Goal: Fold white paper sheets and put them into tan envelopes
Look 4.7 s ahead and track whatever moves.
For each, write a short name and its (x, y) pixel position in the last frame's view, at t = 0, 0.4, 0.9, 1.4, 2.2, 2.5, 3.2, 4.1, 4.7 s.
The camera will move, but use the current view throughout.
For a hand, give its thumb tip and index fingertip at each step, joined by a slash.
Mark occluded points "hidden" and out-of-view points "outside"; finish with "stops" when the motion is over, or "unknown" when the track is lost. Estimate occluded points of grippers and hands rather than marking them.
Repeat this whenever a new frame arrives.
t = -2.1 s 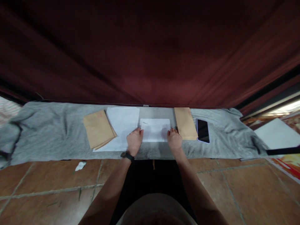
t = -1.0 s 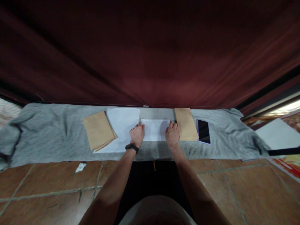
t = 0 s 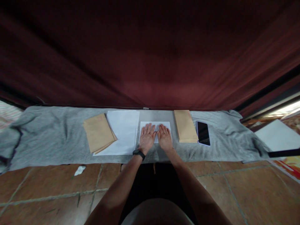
left hand: (155, 133)/(154, 126) (153, 133)/(153, 126) (149, 133)/(145, 125) (158, 135)/(158, 128) (153, 133)/(151, 125) (149, 132)/(146, 125) (156, 146)/(156, 137) (154, 147)/(151, 137) (149, 147)/(148, 139)
right hand: (158, 133)/(158, 126) (155, 130)/(155, 124) (161, 130)/(165, 124) (161, 130)/(165, 124) (159, 133)/(162, 125) (161, 135)/(165, 127) (166, 142)/(167, 134) (162, 132)/(165, 125) (168, 144)/(165, 139)

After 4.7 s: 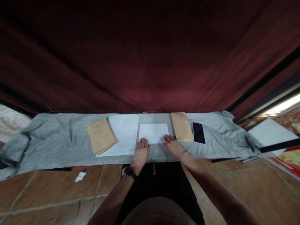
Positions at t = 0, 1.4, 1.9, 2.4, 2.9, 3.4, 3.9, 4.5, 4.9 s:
folded white paper sheet: (154, 134) (157, 141) (157, 143) (157, 143) (157, 143) (158, 143) (158, 141) stops
left hand: (148, 147)/(147, 140) (145, 156)/(158, 151) (144, 158)/(156, 154) (164, 148)/(165, 141) (145, 155)/(152, 149) (149, 155)/(150, 154) (148, 146)/(147, 148) (148, 142)/(146, 144) (148, 139)/(146, 140)
right hand: (166, 144)/(163, 139) (169, 156)/(163, 153) (170, 158)/(162, 153) (169, 160)/(162, 152) (170, 157)/(162, 153) (168, 155)/(165, 153) (167, 145)/(168, 146) (167, 142)/(169, 137) (166, 138)/(169, 134)

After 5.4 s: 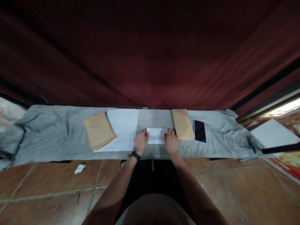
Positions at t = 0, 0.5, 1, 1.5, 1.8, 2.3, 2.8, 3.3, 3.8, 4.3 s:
left hand: (147, 134)/(145, 134) (147, 133)/(145, 134) (154, 135)/(153, 132) (158, 140)/(156, 131) (155, 140)/(153, 131) (152, 140)/(150, 131) (151, 141)/(151, 132) (152, 140)/(151, 131) (160, 141)/(160, 133) (154, 141)/(151, 132)
right hand: (166, 135)/(168, 130) (156, 139)/(157, 131) (157, 140)/(158, 132) (159, 140)/(159, 132) (160, 140)/(162, 132) (162, 140)/(166, 132) (153, 139)/(154, 132) (162, 140)/(165, 132) stops

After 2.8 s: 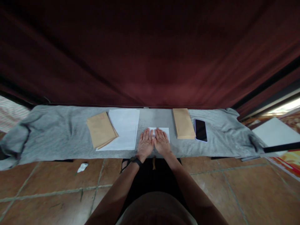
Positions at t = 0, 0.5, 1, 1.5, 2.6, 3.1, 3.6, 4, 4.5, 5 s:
left hand: (152, 140)/(152, 131) (153, 139)/(152, 131) (161, 140)/(161, 132) (155, 140)/(152, 131) (151, 138)/(151, 137) (151, 134)/(149, 132) (147, 139)/(145, 127) (147, 139)/(147, 129) (163, 144)/(161, 135) (157, 144)/(155, 135)
right hand: (154, 138)/(155, 131) (163, 139)/(166, 131) (164, 139)/(166, 131) (165, 140)/(168, 132) (165, 143)/(168, 134) (168, 135)/(163, 131) (164, 147)/(159, 151) (159, 146)/(158, 138) (162, 144)/(160, 135) (163, 143)/(164, 134)

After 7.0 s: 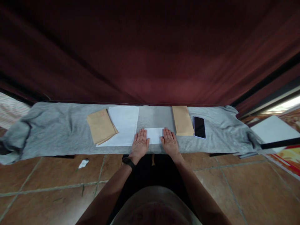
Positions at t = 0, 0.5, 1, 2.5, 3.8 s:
left hand: (147, 140)/(146, 130) (161, 146)/(161, 137) (151, 145)/(148, 135) (161, 140)/(161, 132) (154, 141)/(151, 131)
right hand: (162, 138)/(164, 130) (162, 139)/(163, 131) (163, 139)/(164, 130) (165, 139)/(165, 131) (164, 137)/(163, 138)

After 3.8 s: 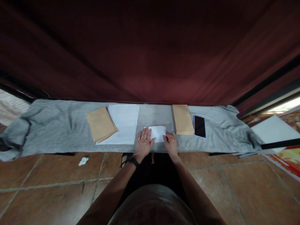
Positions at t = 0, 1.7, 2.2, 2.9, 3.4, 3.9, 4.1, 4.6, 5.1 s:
left hand: (154, 139)/(151, 129) (145, 131)/(146, 131) unknown
right hand: (164, 136)/(162, 137) (151, 137)/(154, 129) (162, 141)/(167, 133) (146, 134)/(143, 128) (154, 122)/(153, 115) (167, 128)/(164, 126) (170, 145)/(162, 141) (170, 149)/(161, 142) (166, 143)/(163, 141)

